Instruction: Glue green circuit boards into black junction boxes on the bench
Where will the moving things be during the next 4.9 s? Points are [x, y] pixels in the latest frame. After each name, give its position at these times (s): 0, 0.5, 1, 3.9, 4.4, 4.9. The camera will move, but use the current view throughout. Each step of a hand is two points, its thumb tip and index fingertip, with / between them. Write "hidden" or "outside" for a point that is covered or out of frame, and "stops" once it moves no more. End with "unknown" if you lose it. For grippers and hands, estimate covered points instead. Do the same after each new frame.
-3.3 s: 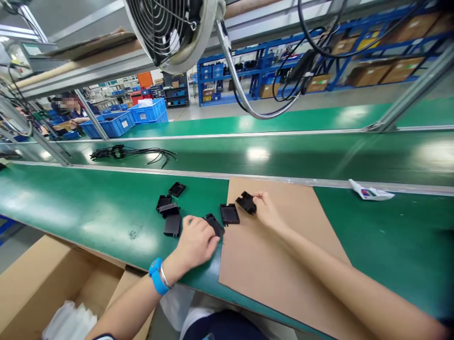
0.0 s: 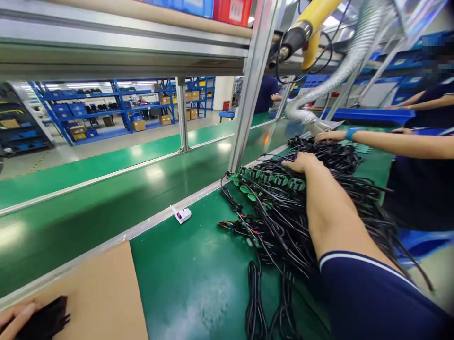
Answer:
bundle of black cables with circuit boards: [312, 170] [367, 140] hidden hidden hidden outside
right hand: [284, 162]/[294, 160] [342, 122]/[354, 129] unknown

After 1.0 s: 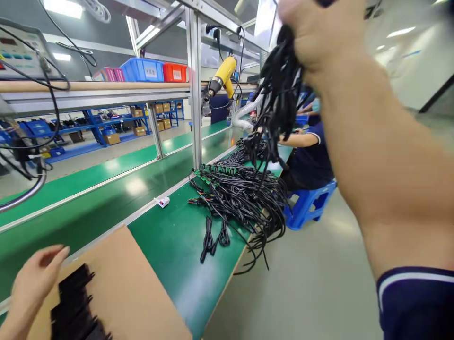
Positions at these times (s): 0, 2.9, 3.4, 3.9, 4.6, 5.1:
bundle of black cables with circuit boards: [285, 80] [81, 211] outside outside hidden hidden
green circuit board with cables: hidden hidden hidden hidden [88, 298] [83, 290]

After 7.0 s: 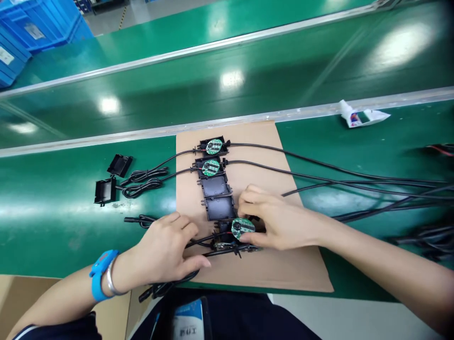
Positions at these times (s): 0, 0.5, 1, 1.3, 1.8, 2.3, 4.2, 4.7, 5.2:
green circuit board with cables: [243, 229] [238, 191] [218, 184] [220, 188] stops
green circuit board with cables: [226, 246] [226, 246] [226, 246] [226, 246] [223, 237] [224, 240] [223, 217] stops
green circuit board with cables: [246, 247] [246, 247] [246, 247] [246, 247] [245, 241] [243, 234] [224, 202] [215, 204] [229, 233]
left hand: [206, 253]/[193, 235] [174, 216]/[172, 223] [168, 196]/[170, 189] [205, 268]/[201, 251] [216, 260]/[213, 239] [209, 237]/[206, 249] unknown
right hand: [242, 230]/[249, 221] [237, 199]/[243, 181] [240, 182]/[241, 184] [250, 255]/[243, 242] [243, 238]/[238, 239] [256, 238]/[245, 217] [267, 219]/[260, 212] [258, 216]/[252, 214] [275, 241]/[260, 236]

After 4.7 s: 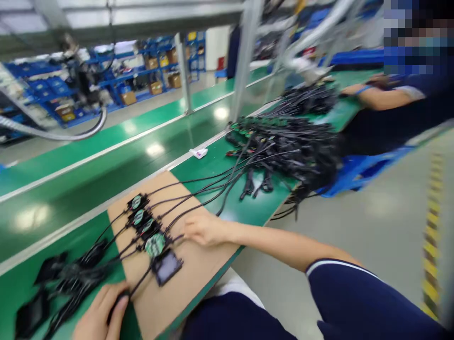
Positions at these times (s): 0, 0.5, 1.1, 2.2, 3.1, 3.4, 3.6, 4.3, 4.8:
green circuit board with cables: [157, 245] [174, 260] [163, 250] [169, 262] [167, 260] [166, 262] [166, 260] [166, 260] [162, 255]
right hand: [188, 234]/[187, 236] [203, 245]/[195, 248] [195, 229]/[190, 235] [193, 238]/[198, 243] [192, 241]/[199, 246] [190, 243]/[197, 247] [187, 241]/[194, 246] [188, 241]/[198, 245] [185, 234]/[194, 241]

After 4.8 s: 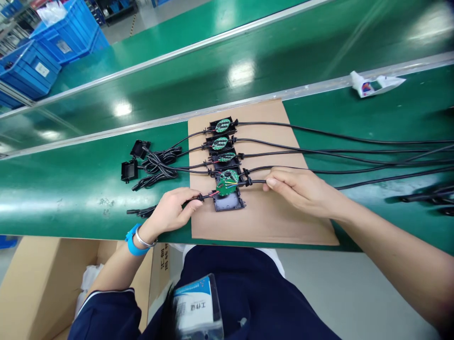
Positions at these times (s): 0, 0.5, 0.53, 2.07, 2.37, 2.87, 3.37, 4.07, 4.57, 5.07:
green circuit board with cables: [226, 184] [225, 188] [225, 188] [227, 199] stops
white glue tube: [376, 85] [376, 85] [376, 85] [356, 85] [272, 124] [219, 158] [215, 156] [233, 150] [218, 110] [215, 113]
left hand: [202, 202]/[202, 201] [198, 196]/[192, 207] [198, 196]/[192, 207] [197, 179]/[202, 181] [241, 174]/[241, 164] [226, 157]/[217, 170] [221, 156]/[214, 166] [234, 164]/[241, 170] [211, 172]/[216, 162] [213, 170]/[217, 162]
right hand: [268, 180]/[269, 192] [265, 184]/[267, 197] [265, 184]/[267, 197] [344, 88]/[363, 84] [261, 128]/[271, 126] [219, 159]/[231, 164] [228, 171]/[220, 158] [230, 152]/[228, 154] [214, 119]/[226, 113] [212, 119]/[222, 113]

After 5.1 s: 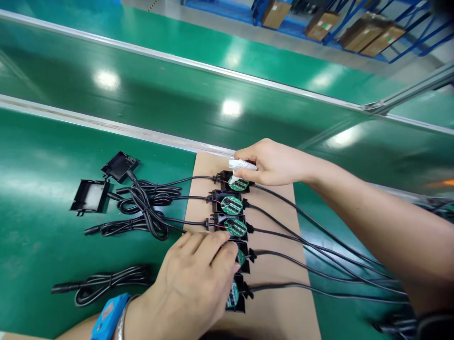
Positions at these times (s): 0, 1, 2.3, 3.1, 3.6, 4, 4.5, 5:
white glue tube: [242, 167] [254, 169] [240, 189] [251, 197] [256, 187] [246, 187] [250, 211] [250, 213]
left hand: [232, 262]/[238, 246] [238, 262]/[232, 223] [241, 265]/[234, 226] [240, 265]/[233, 227] [247, 273]/[241, 241] [247, 273]/[242, 247] [245, 283]/[245, 258] [238, 276]/[241, 251]
right hand: [236, 173]/[251, 172] [248, 177]/[265, 174] [236, 197]/[251, 196] [247, 202]/[264, 202] [249, 195]/[265, 195] [241, 193]/[256, 192] [247, 218]/[266, 219] [245, 216]/[262, 220]

